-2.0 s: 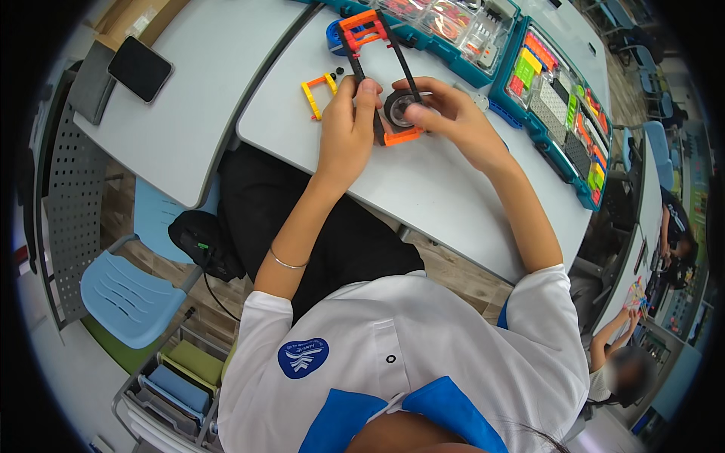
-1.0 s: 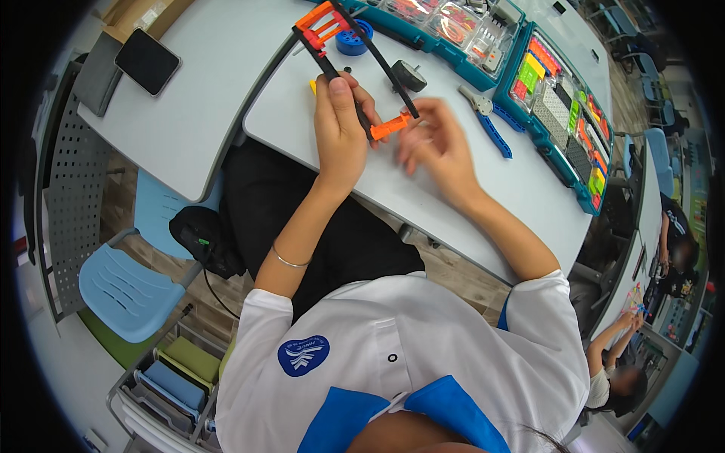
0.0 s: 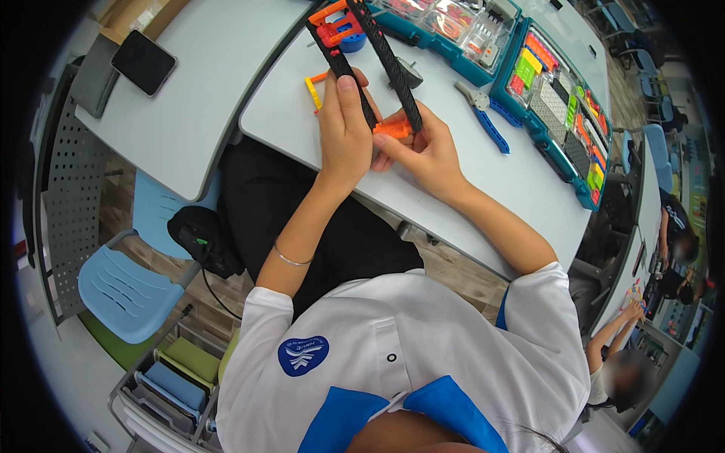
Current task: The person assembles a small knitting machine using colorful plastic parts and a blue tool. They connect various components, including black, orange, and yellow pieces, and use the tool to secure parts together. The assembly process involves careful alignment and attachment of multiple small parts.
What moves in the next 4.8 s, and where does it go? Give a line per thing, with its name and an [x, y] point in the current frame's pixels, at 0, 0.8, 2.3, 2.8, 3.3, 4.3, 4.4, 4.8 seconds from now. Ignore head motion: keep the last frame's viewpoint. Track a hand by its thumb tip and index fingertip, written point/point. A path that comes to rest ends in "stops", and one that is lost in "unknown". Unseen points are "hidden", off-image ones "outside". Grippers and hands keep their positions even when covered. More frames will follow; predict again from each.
black perforated beam: [347, 75] [353, 73] [291, 70] [337, 56] [389, 115] [418, 136] [420, 138] [433, 136]
black perforated beam: [392, 63] [397, 73] [326, 74] [383, 69] [432, 128] [437, 183] [441, 182] [454, 182]
orange perforated plate: [393, 129] [395, 136] [462, 72] [434, 77] stops
orange perforated plate: [327, 11] [351, 14] [266, 20] [353, 7] [431, 56] [472, 111] stops
small red connector block: [355, 23] hidden hidden [370, 30] [440, 81] [474, 152] [477, 152] [488, 149]
small red connector block: [327, 35] [347, 36] [270, 45] [339, 29] [409, 75] hidden hidden hidden
thin orange rod: [343, 35] hidden hidden [354, 36] [424, 85] [459, 148] [463, 147] [475, 145]
left hand: [345, 77]/[365, 88] [349, 73]/[372, 96] [291, 64]/[322, 73] [339, 63]/[357, 64] [406, 89]/[411, 95] [450, 126]/[432, 145] [454, 123]/[436, 145] [467, 120]/[447, 146]
right hand: [376, 138]/[381, 122] [375, 144]/[380, 135] [442, 74]/[459, 68] [442, 76]/[444, 64] [424, 110]/[410, 85] [457, 123]/[461, 123] [460, 121]/[466, 122] [474, 116]/[480, 125]

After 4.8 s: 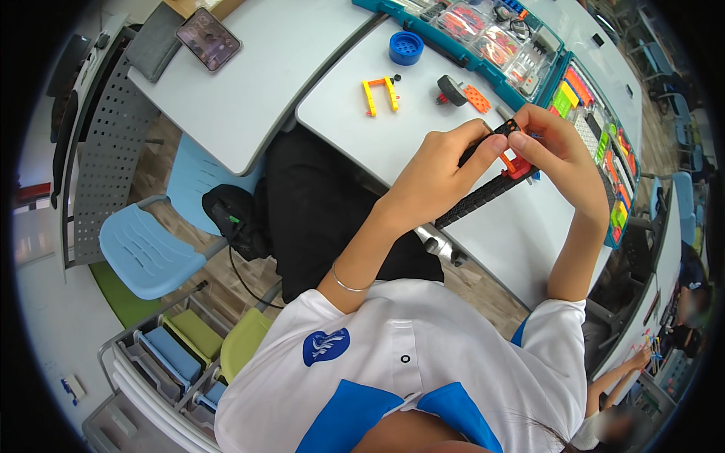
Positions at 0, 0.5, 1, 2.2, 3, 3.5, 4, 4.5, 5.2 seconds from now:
black perforated beam: [471, 149] [469, 146] [464, 141] [449, 124] [445, 135] [438, 165] [433, 173] [436, 172] [440, 178]
black perforated beam: [485, 194] [486, 191] [478, 185] [471, 169] [471, 174] [481, 166] [469, 164] [458, 121] [463, 125]
orange perforated plate: [511, 128] [512, 127] [513, 125] [495, 109] [491, 116] [464, 110] [427, 108] [422, 115] [430, 117]
small red connector block: [519, 168] [518, 160] [510, 156] [494, 143] [485, 151] [476, 126] hidden hidden hidden
thin orange rod: [507, 162] [507, 155] [499, 150] [481, 137] [476, 142] [454, 136] [449, 137] [443, 138] [443, 139]
left hand: [503, 138]/[483, 161] [501, 133]/[481, 160] [491, 128]/[477, 153] [477, 114]/[457, 149] [470, 114]/[451, 153] [462, 103]/[456, 93] [455, 94]/[450, 109] [445, 96]/[448, 112] [457, 104]/[451, 116]
right hand: [509, 136]/[514, 145] [510, 132]/[505, 131] [507, 136]/[502, 126] [493, 124]/[493, 115] [477, 120]/[477, 129] [469, 137]/[468, 114] [450, 137]/[441, 155] [455, 132]/[442, 158] [444, 141]/[460, 142]

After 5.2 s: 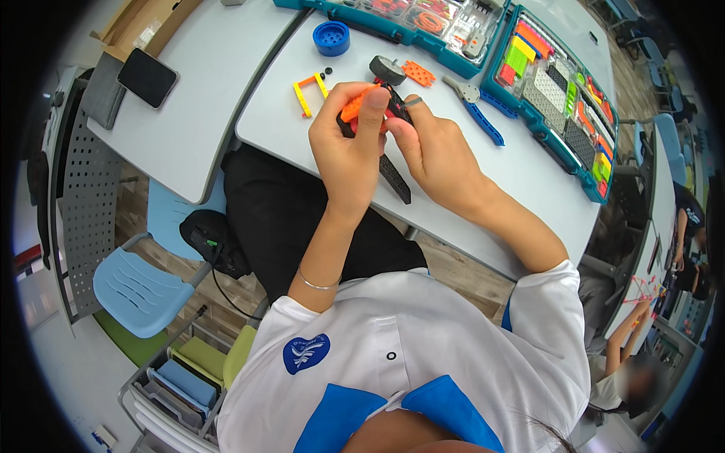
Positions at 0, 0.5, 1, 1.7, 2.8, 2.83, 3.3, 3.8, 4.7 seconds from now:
black perforated beam: [385, 168] [377, 163] [377, 161] [386, 138] [416, 146] stops
black perforated beam: [398, 106] [391, 100] [418, 100] [453, 102] [499, 77] [496, 75] [473, 70] [429, 71] [403, 99]
orange perforated plate: [353, 108] [345, 109] [342, 107] [351, 90] stops
small red connector block: hidden [381, 107] [392, 93] [424, 62] [481, 37] [478, 37] [453, 46] [417, 72] hidden
thin orange rod: [376, 126] [376, 126] [377, 119] [372, 96] [366, 97] [372, 94] [421, 104] hidden hidden
left hand: [380, 86]/[382, 99] [364, 81]/[379, 100] [351, 77]/[375, 95] [368, 100]/[345, 78] [376, 101]/[375, 99] [382, 100]/[382, 95] [420, 110]/[418, 94] [436, 91]/[422, 68] [403, 88]/[402, 103]
right hand: [381, 128]/[403, 124] [387, 118]/[393, 133] [401, 96]/[403, 132] [440, 50]/[446, 97] [503, 28]/[486, 71] [498, 29]/[483, 74] [463, 42]/[463, 86] [450, 63]/[428, 106] [417, 90]/[407, 132]

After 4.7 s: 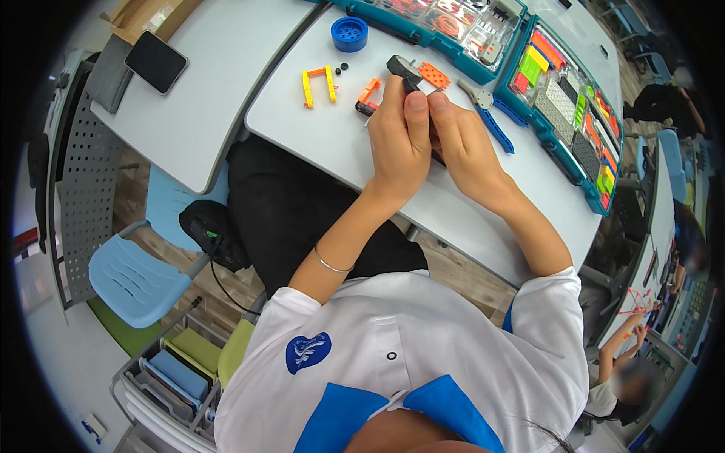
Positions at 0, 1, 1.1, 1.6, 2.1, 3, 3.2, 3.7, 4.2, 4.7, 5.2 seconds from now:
black perforated beam: [367, 110] [367, 110] [367, 110] [367, 110] [399, 141] [421, 150] [392, 138] [402, 137] [411, 141] [389, 173] [378, 155]
black perforated beam: [419, 100] [495, 93] [499, 93] [496, 90] [455, 88] [445, 79] stops
orange perforated plate: [369, 91] hidden hidden hidden [368, 90] [404, 88] [363, 72] [369, 71] [392, 77] [405, 103] [403, 107]
small red connector block: hidden [400, 95] [432, 100] [442, 103] stops
small red connector block: [369, 105] hidden hidden hidden [368, 109] [404, 111] [371, 101] [378, 102] [392, 103] [406, 119] hidden
thin orange rod: hidden hidden hidden hidden [385, 102] [414, 111] [448, 80] hidden hidden hidden [430, 84]
left hand: [421, 89]/[418, 104] [413, 79]/[404, 103] [443, 105]/[423, 100] [430, 118]/[412, 92] [383, 109]/[363, 90] [399, 103]/[416, 112] [361, 91]/[384, 104] [364, 90]/[390, 100] [390, 100]/[403, 100] [398, 107]/[406, 125] [388, 106]/[398, 136]
right hand: [435, 92]/[420, 133] [503, 39]/[491, 90] [503, 38]/[495, 90] [486, 45]/[478, 94] [449, 95]/[454, 71] [418, 103]/[421, 109] [450, 78]/[454, 88] [430, 103]/[430, 94] [406, 126]/[403, 115] [418, 104]/[410, 107] [416, 108]/[407, 120]

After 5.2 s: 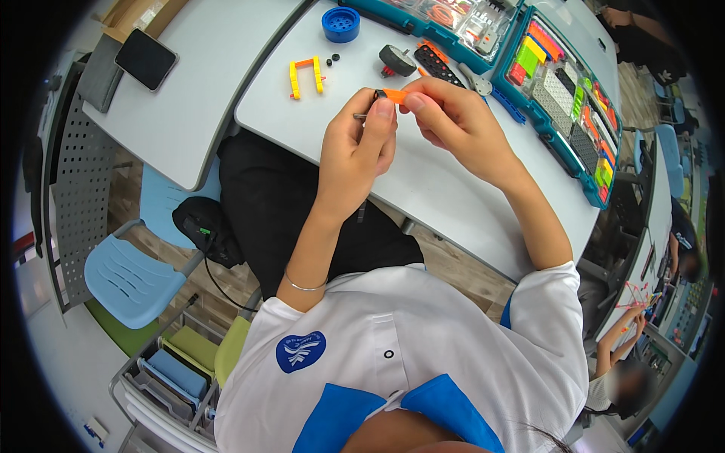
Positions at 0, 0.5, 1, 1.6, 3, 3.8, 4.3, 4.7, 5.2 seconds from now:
black perforated beam: [369, 147] [364, 139] [378, 141] hidden [382, 142] [396, 131] [395, 126] [396, 128] [392, 150]
orange perforated plate: [397, 97] [408, 107] [428, 137] [402, 110] hidden [408, 102] stops
small red connector block: hidden hidden hidden hidden [378, 105] [389, 101] [388, 98] [388, 96] [349, 98]
left hand: [380, 96]/[392, 127] [402, 119]/[395, 117] [410, 131]/[410, 125] [390, 105]/[392, 113] [367, 106]/[359, 96] [385, 126]/[392, 99] [379, 110]/[387, 86] [373, 101]/[386, 83] [355, 103]/[360, 77]
right hand: [410, 99]/[401, 112] [418, 112]/[399, 121] [420, 115]/[422, 151] [407, 106]/[415, 128] [387, 118]/[390, 113] [378, 142]/[401, 169] [377, 134]/[402, 165] [375, 132]/[406, 162] [381, 156]/[416, 182]

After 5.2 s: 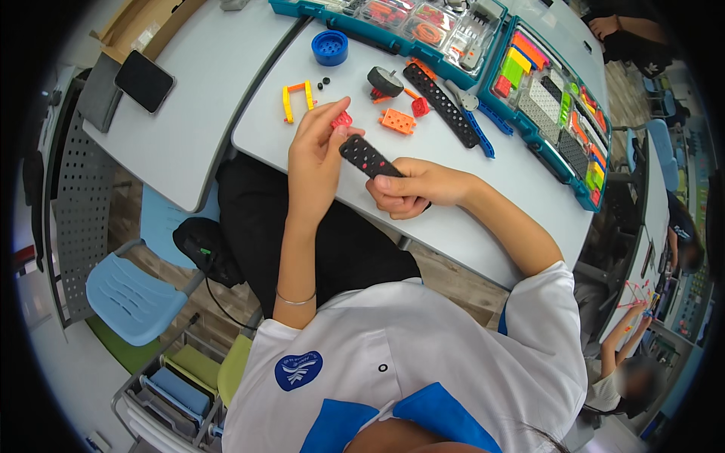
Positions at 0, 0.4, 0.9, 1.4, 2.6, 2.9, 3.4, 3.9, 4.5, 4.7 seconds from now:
black perforated beam: [383, 170] [385, 164] [385, 174] [400, 166] [409, 158] stops
gray wheel with black tire: [385, 82] [385, 82] [385, 82] [388, 23] [375, 28] [280, 39] [298, 101] [331, 99] stops
small red connector block: [341, 120] [358, 121] stops
metal axle with red collar: [376, 93] [376, 93] [376, 93] [390, 42] [411, 66] [391, 82] [381, 84] [381, 87] [386, 86] [386, 84]
left hand: [347, 125]/[351, 99] [364, 127]/[366, 106] [388, 92]/[381, 60] [392, 27]/[384, 19] [376, 25]/[378, 16] [268, 25]/[294, 24] [337, 80]/[340, 74] [366, 98]/[365, 89] [374, 98]/[373, 84] [376, 97]/[371, 83]
right hand: [372, 176]/[408, 199] [378, 167]/[408, 195] [377, 198]/[403, 202] [398, 186]/[404, 164] [410, 80]/[420, 68] [390, 93]/[394, 79] [383, 96]/[384, 78] [390, 92]/[391, 82] [404, 87]/[408, 81] [414, 81]/[418, 76]

